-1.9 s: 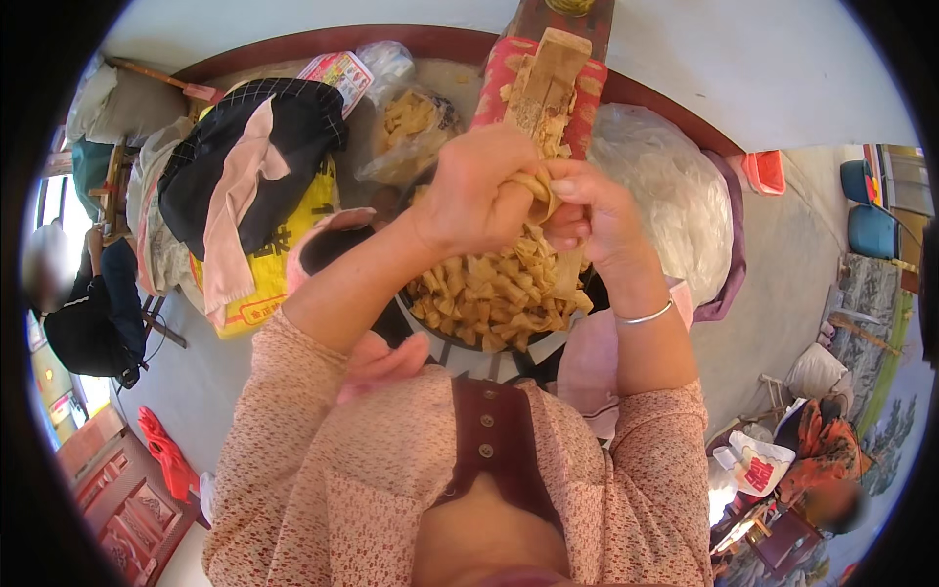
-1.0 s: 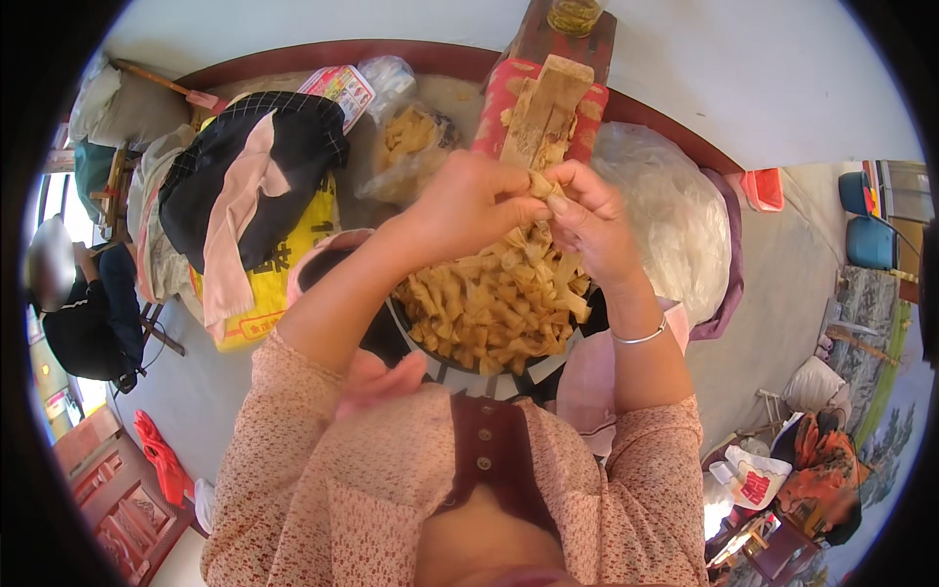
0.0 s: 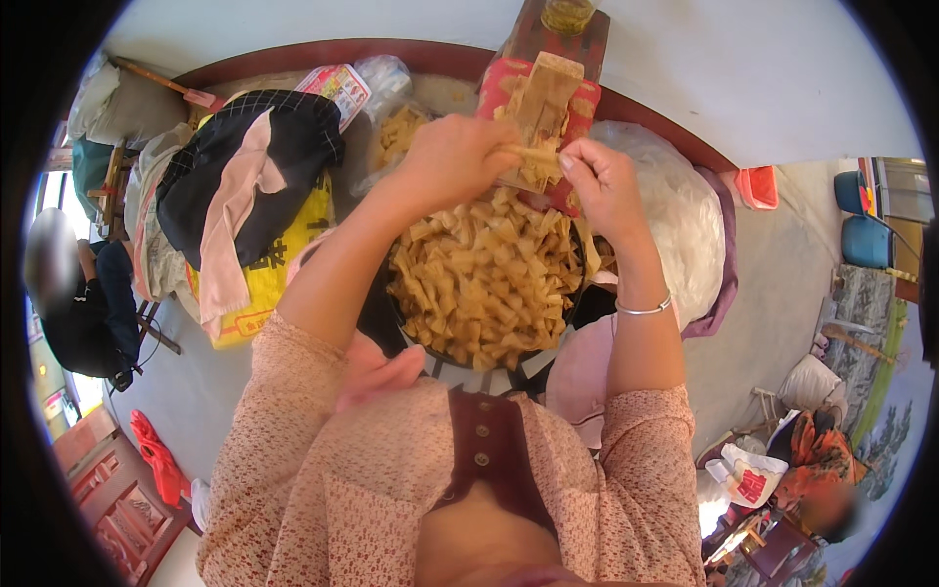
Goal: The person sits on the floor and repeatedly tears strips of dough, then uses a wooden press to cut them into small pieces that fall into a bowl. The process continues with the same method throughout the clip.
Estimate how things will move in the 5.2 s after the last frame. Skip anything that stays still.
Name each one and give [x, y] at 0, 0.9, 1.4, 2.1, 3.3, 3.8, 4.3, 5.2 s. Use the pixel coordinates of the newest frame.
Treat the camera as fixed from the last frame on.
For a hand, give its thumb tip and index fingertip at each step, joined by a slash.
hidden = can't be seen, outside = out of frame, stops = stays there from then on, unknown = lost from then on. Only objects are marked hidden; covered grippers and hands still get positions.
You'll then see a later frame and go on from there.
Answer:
pale yellow dough strip: [540, 157] [605, 135] [552, 209] [539, 252] [508, 172] [543, 176] [523, 204] [549, 211]
left hand: [513, 157]/[503, 148] [517, 280]/[520, 270] [522, 216]/[518, 210] [531, 275]/[534, 249] [443, 127]/[480, 114] [506, 196]/[529, 173] [507, 193]/[510, 194] [541, 207]/[507, 222]
right hand: [561, 160]/[566, 171] [573, 132]/[592, 150] [554, 204]/[569, 221] [574, 271]/[579, 297] [538, 197]/[506, 202] [535, 187]/[521, 202] [523, 219]/[527, 204] [559, 184]/[546, 202]

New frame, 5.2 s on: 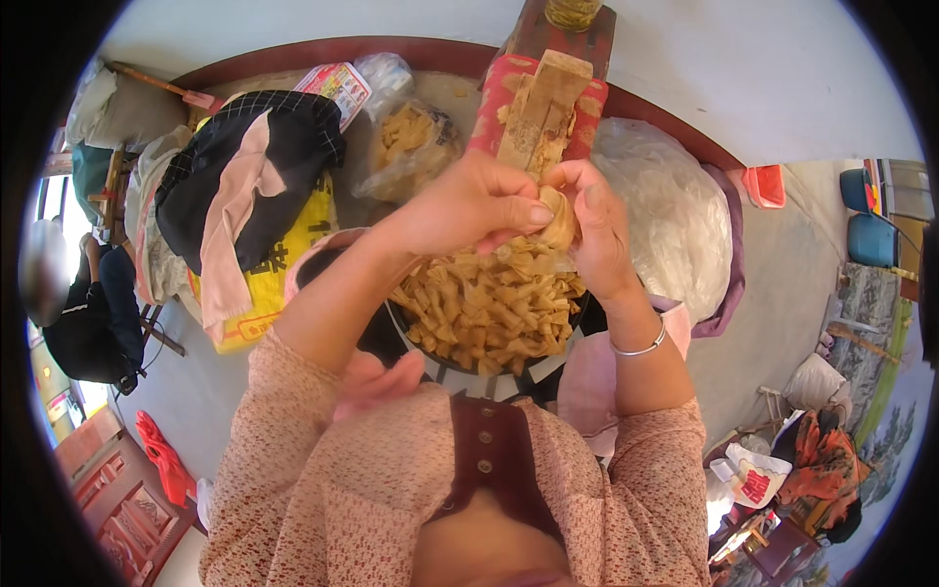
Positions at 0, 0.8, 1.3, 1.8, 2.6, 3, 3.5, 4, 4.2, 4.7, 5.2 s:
pale yellow dough strip: [556, 217] [547, 219] [563, 235] [572, 194] [472, 335] [506, 444] [540, 462] [549, 412] [621, 345] [538, 213] [501, 184]
left hand: [548, 214]/[513, 230] [540, 239]/[537, 196] [533, 245]/[523, 231] [459, 202]/[465, 188] [460, 363]/[460, 348] [489, 448]/[475, 428] [484, 481]/[458, 486] [478, 416]/[465, 426] [467, 304]/[448, 311] [514, 302]/[544, 192] [438, 59]/[469, 94]
right hand: [566, 189]/[553, 207] [567, 217]/[573, 217] [602, 233]/[578, 220] [640, 194]/[615, 212] [480, 391]/[493, 371] [497, 435]/[495, 431] [494, 458]/[501, 459] [545, 430]/[515, 412] [616, 369]/[573, 348] [613, 228]/[572, 266] [525, 190]/[513, 226]

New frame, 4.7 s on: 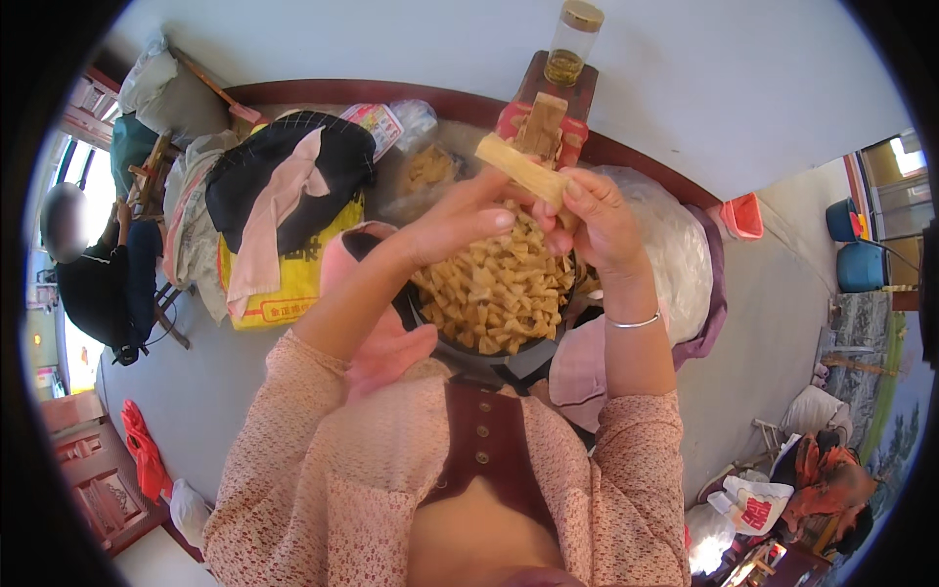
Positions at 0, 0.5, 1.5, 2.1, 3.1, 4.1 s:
pale yellow dough strip: [524, 170] [503, 174] [534, 210] [534, 202] [525, 192] [528, 205]
left hand: [508, 214]/[531, 175] [469, 92]/[486, 115] [515, 196]/[526, 191] [519, 196]/[527, 190] [520, 196]/[508, 193] [515, 208]/[507, 203]
right hand: [568, 177]/[547, 207] [520, 182]/[511, 208] [540, 198]/[537, 212] [542, 205]/[537, 205] [542, 185]/[527, 193] [545, 206]/[551, 215]

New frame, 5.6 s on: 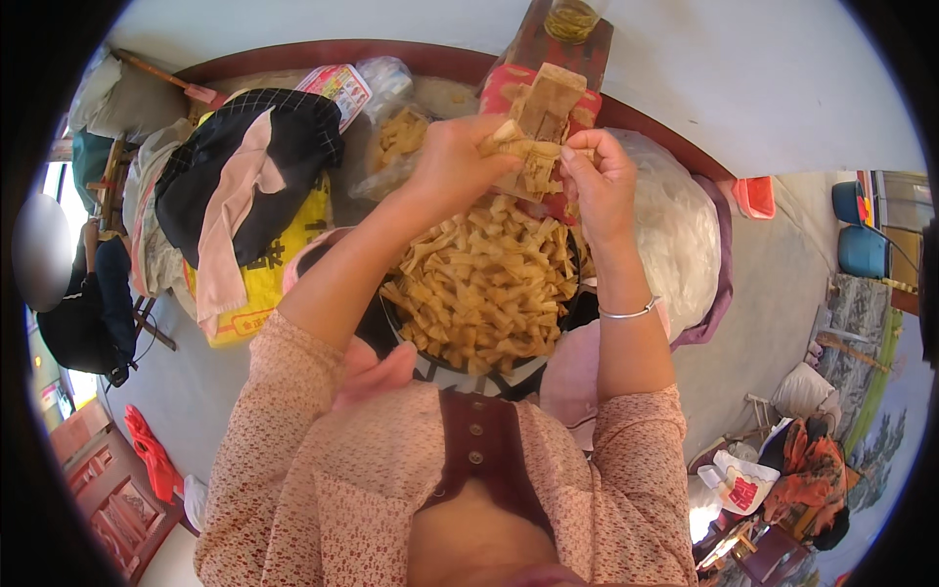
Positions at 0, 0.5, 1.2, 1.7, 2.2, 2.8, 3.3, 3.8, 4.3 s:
pale yellow dough strip: [531, 148] [522, 139] [483, 247] [483, 309] [482, 372] [473, 422] hidden hidden hidden
left hand: [514, 163]/[514, 142] [498, 146]/[498, 123] [370, 67]/[372, 61] [354, 73]/[352, 68] [475, 379]/[483, 363] [479, 426]/[474, 421] [493, 258]/[500, 226] [495, 266]/[506, 232] [497, 267]/[509, 235]
right hand: [564, 149]/[565, 149] [554, 145]/[552, 143] [494, 218]/[490, 228] [437, 209]/[434, 222] [487, 383]/[488, 387] [490, 439]/[490, 442] outside outside outside

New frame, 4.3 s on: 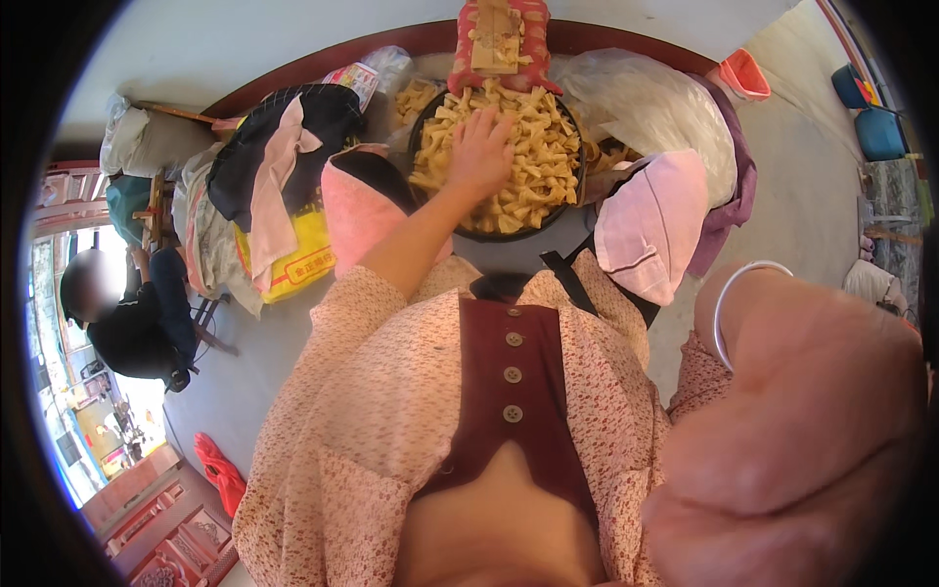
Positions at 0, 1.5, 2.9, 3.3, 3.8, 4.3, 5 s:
pale yellow dough strip: hidden [709, 5] [541, 129] [496, 15] [511, 75] [502, 27] [520, 77]
left hand: [508, 146]/[509, 116] [516, 155]/[513, 120] [560, 152]/[570, 168] [476, 79]/[534, 28] outside/[459, 6] [447, 9]/[473, 8] [505, 64]/[506, 59]
right hand: [739, 516]/[718, 511] outside [527, 29]/[498, 43] [510, 27]/[514, 82] [479, 38]/[483, 61] [513, 40]/[504, 51] [525, 66]/[528, 78]

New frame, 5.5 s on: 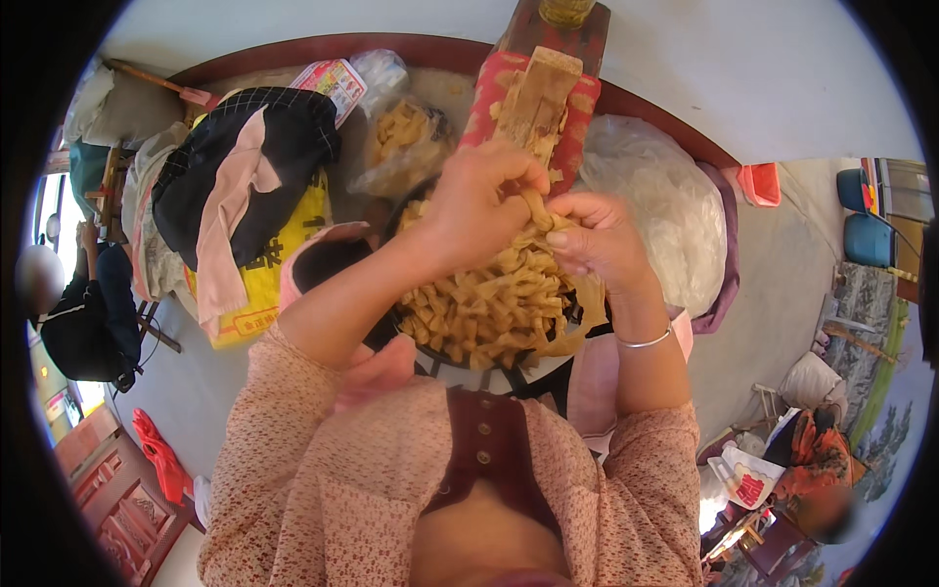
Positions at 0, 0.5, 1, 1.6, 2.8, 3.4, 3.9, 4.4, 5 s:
pale yellow dough strip: [546, 220] [547, 206] [541, 192] [543, 219] [534, 130] [545, 256] [472, 187] [539, 204] [527, 233]
left hand: [524, 188]/[524, 187] [539, 218]/[494, 213] [548, 225]/[501, 202] [503, 204]/[448, 232] [508, 131]/[499, 125] [524, 149]/[551, 173] [395, 69]/[415, 112] [536, 193]/[557, 169] [506, 209]/[510, 203]
right hand: [553, 236]/[537, 220] [549, 197]/[539, 218] [556, 197]/[565, 227] [584, 233]/[577, 233] [552, 132]/[556, 140] [531, 159]/[515, 190] [490, 191]/[480, 221] [516, 204]/[516, 189] [534, 219]/[536, 231]

